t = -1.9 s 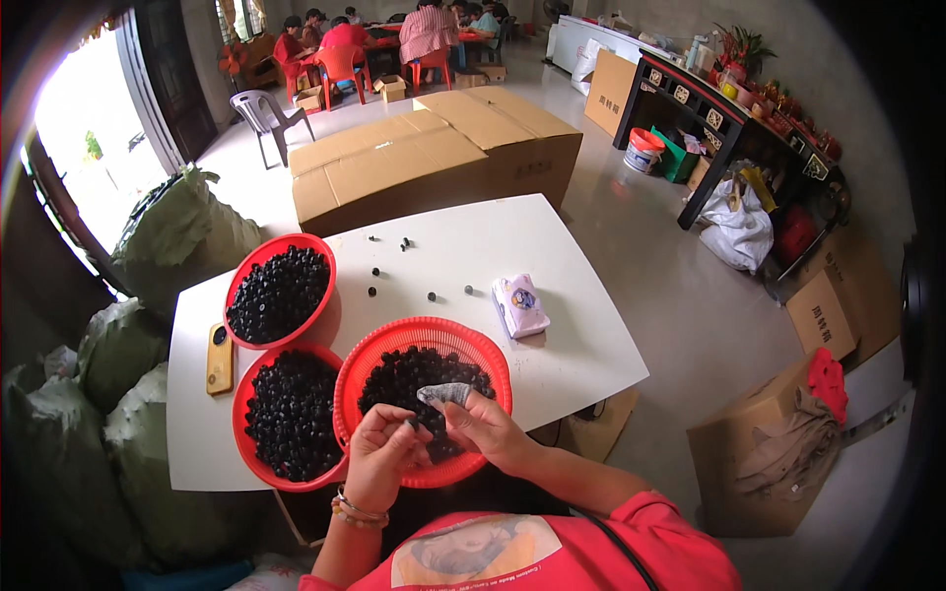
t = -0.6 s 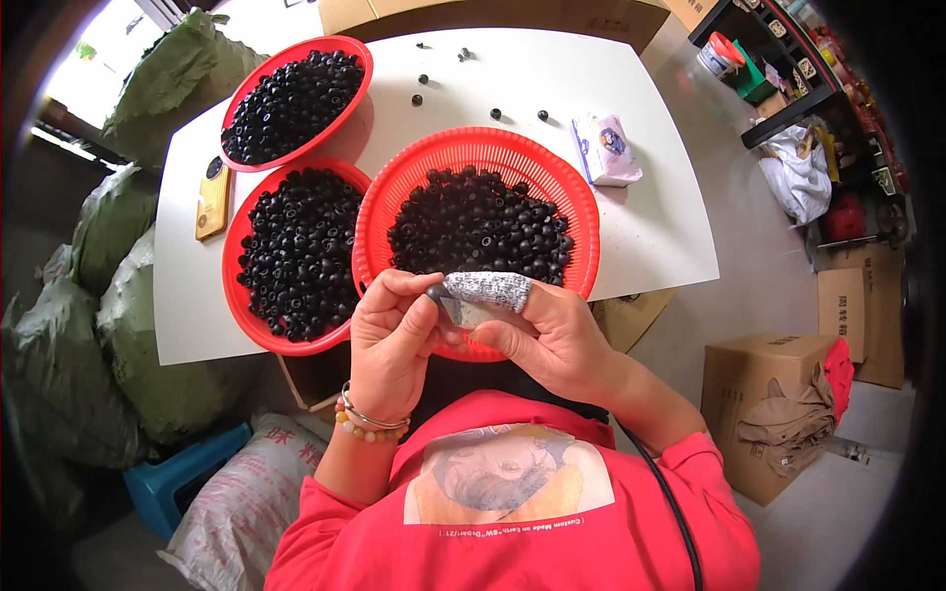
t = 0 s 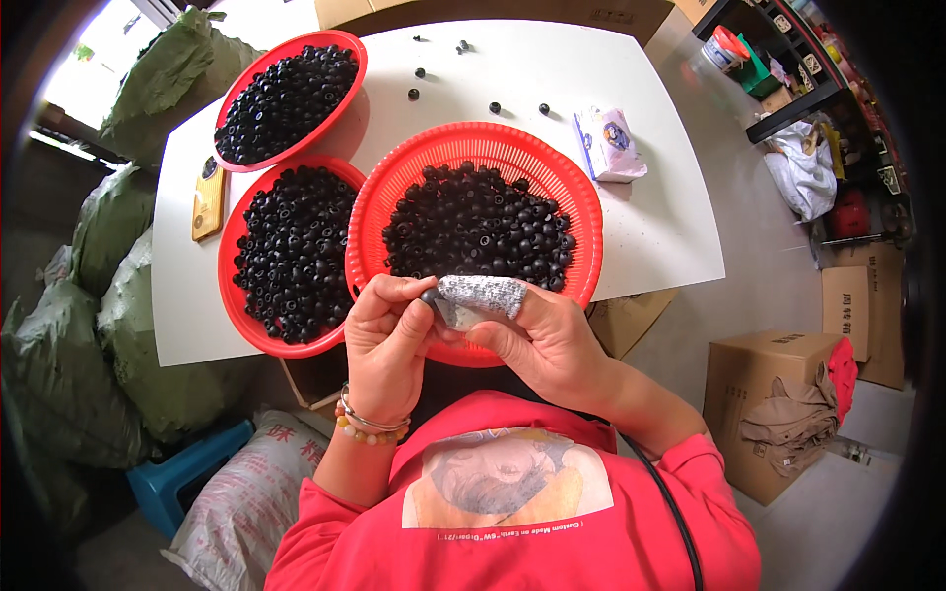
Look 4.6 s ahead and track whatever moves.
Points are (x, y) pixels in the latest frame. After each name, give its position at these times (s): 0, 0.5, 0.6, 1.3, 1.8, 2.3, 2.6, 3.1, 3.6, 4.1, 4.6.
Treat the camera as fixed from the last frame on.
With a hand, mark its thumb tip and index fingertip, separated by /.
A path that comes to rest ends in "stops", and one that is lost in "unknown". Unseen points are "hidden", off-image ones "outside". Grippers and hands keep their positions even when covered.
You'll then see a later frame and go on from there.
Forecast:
small trimming knife: (460, 315) (463, 309) (472, 305) (473, 294) (465, 313) (494, 273) (514, 256) stops
black plastic bead: (429, 295) (428, 293) (426, 296) (431, 298) (432, 298) (418, 300) (282, 267) hidden hidden hidden hidden
black plastic bead: hidden hidden hidden hidden hidden hidden hidden hidden hidden (439, 277) (415, 271)
left hand: (420, 307)/(421, 285) (410, 298)/(424, 276) (403, 290)/(421, 274) (402, 280)/(422, 288) (402, 278)/(424, 283) (390, 279)/(412, 287) (271, 267)/(283, 268) (434, 296)/(427, 289) (440, 289)/(432, 277) (436, 283)/(442, 265) (400, 273)/(424, 247)
right hand: (473, 331)/(459, 298) (485, 325)/(460, 292) (492, 317)/(466, 284) (484, 306)/(460, 271) (482, 329)/(464, 288) (505, 283)/(485, 255) (523, 271)/(510, 243) (529, 272)/(512, 242) (523, 280)/(508, 253) (528, 269)/(512, 241) (525, 273)/(507, 247)

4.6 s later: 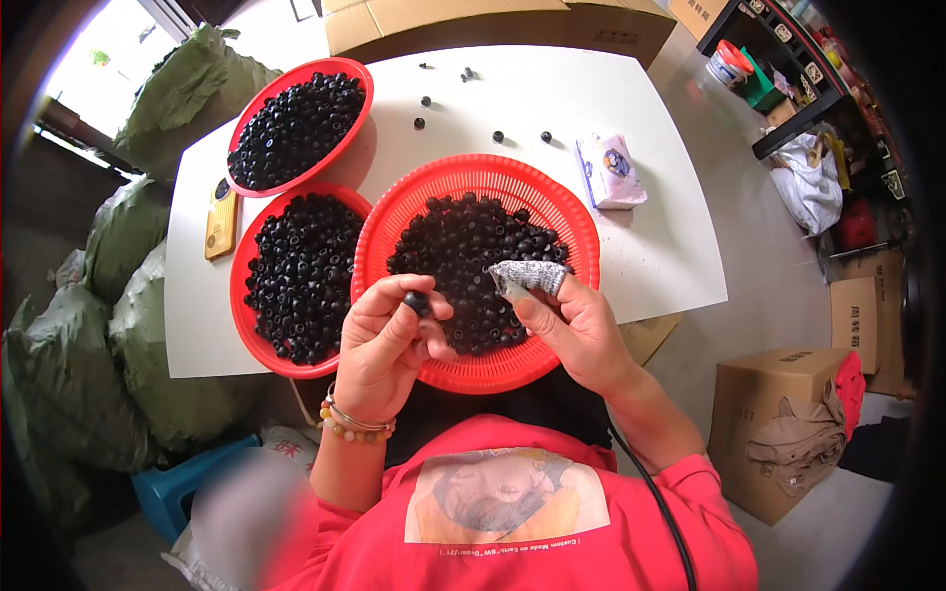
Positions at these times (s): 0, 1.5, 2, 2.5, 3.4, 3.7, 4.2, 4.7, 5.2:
small trimming knife: (511, 290) (474, 333) (474, 327) (474, 325) (473, 329) (473, 324) (474, 330) (472, 333) (488, 318)
black plastic bead: (415, 301) (443, 314) (445, 307) (449, 304) (443, 313) (443, 310) (442, 313) (441, 318) (440, 301)
left hand: (401, 304)/(424, 278) (429, 314)/(437, 302) (435, 312)/(434, 301) (441, 311)/(439, 303) (419, 303)/(429, 298) (418, 299)/(431, 296) (414, 292)/(432, 302) (414, 297)/(430, 306) (427, 299)/(443, 277)
right hand: (522, 304)/(505, 278) (487, 354)/(475, 307) (487, 345)/(477, 307) (484, 337)/(477, 302) (488, 348)/(473, 304) (488, 343)/(470, 303) (489, 346)/(476, 305) (487, 347)/(469, 314) (502, 335)/(484, 296)

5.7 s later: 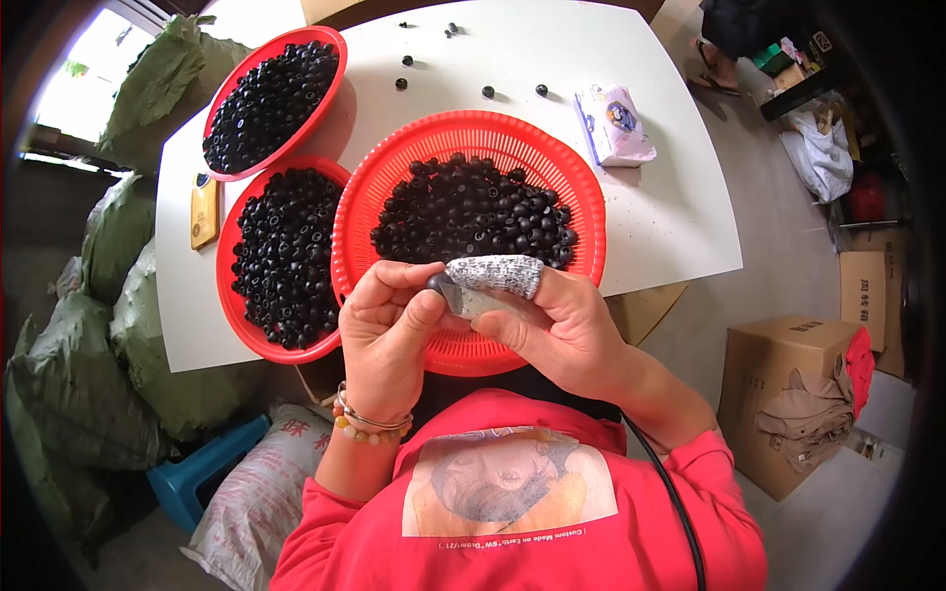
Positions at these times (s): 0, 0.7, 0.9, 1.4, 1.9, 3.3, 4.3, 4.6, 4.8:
small trimming knife: (471, 301) (476, 257) (478, 231) (490, 228) (549, 217) (540, 234) (488, 269) (468, 300) (469, 303)
black plastic bead: (438, 282) (448, 294) (452, 298) (446, 301) (269, 266) hidden hidden hidden hidden
left hand: (429, 292)/(429, 268) (436, 301)/(428, 289) (440, 299)/(431, 290) (433, 306)/(423, 288) (255, 270)/(266, 245) (490, 288)/(499, 260) (422, 281)/(424, 268) (401, 280)/(423, 263) (412, 279)/(429, 261)
right hand: (486, 322)/(471, 275) (477, 285)/(461, 235) (464, 258)/(455, 220) (473, 252)/(462, 221) (532, 238)/(521, 202) (530, 246)/(518, 212) (501, 291)/(479, 251) (487, 317)/(465, 273) (487, 324)/(468, 275)

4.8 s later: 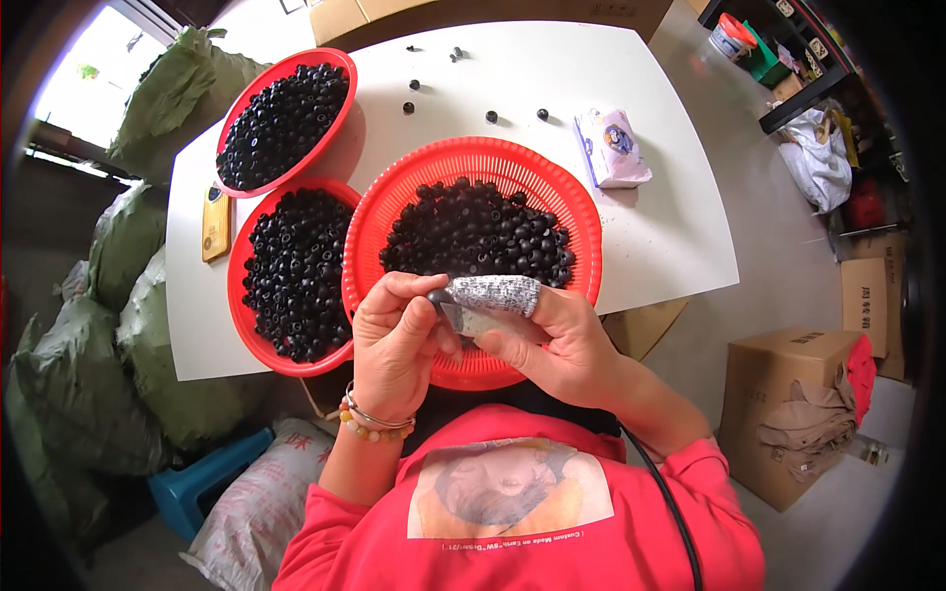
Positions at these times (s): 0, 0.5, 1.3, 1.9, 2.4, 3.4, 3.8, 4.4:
left hand: (418, 298)/(434, 281) (426, 302)/(434, 283) (431, 308)/(425, 289) (414, 297)/(424, 275) (410, 300)/(423, 284) (392, 279)/(414, 280) (405, 279)/(417, 277) (397, 272)/(415, 274)
right hand: (489, 340)/(471, 295) (489, 336)/(470, 296) (479, 329)/(458, 291) (481, 330)/(455, 291) (483, 336)/(460, 292) (484, 332)/(458, 289) (489, 329)/(464, 289) (487, 319)/(456, 286)

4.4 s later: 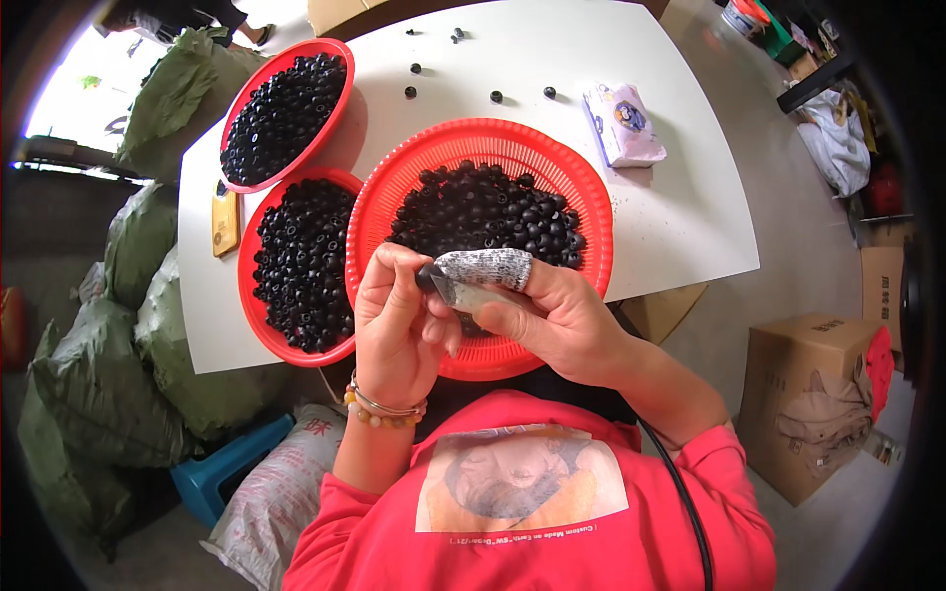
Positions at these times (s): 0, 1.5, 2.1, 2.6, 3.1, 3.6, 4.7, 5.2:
small trimming knife: (464, 295) (463, 304) (458, 301) (460, 294) (468, 258) (473, 300) stops
left hand: (396, 263)/(414, 264) (389, 266)/(418, 269) (386, 263)/(412, 264) (388, 262)/(414, 263) (429, 274)/(448, 286) (398, 268)/(418, 271) (418, 282)/(428, 256) (429, 287)/(423, 265)
right hand: (486, 309)/(454, 276) (487, 317)/(459, 282) (482, 319)/(451, 277) (479, 310)/(449, 278) (470, 287)/(446, 257) (500, 313)/(467, 286) (494, 308)/(470, 271) (485, 310)/(464, 276)

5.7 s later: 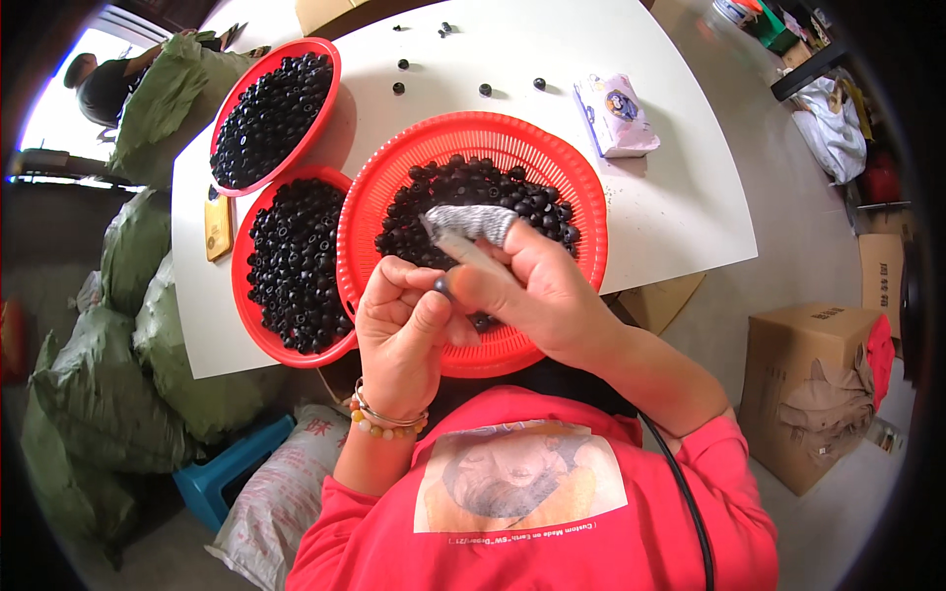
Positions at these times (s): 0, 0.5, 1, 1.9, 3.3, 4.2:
small trimming knife: (463, 250) (463, 223) (456, 226) (547, 202) (461, 299) (448, 298)
black plastic bead: (442, 287) (448, 297) (473, 302) (253, 272) hidden hidden
left hand: (434, 294)/(427, 282) (434, 302)/(425, 287) (464, 312)/(455, 284) (262, 276)/(259, 272) (403, 285)/(409, 267) (400, 281)/(409, 263)
right hand: (464, 269)/(443, 236) (453, 244)/(439, 214) (460, 241)/(442, 222) (543, 236)/(531, 221) (486, 309)/(451, 273) (470, 313)/(448, 277)

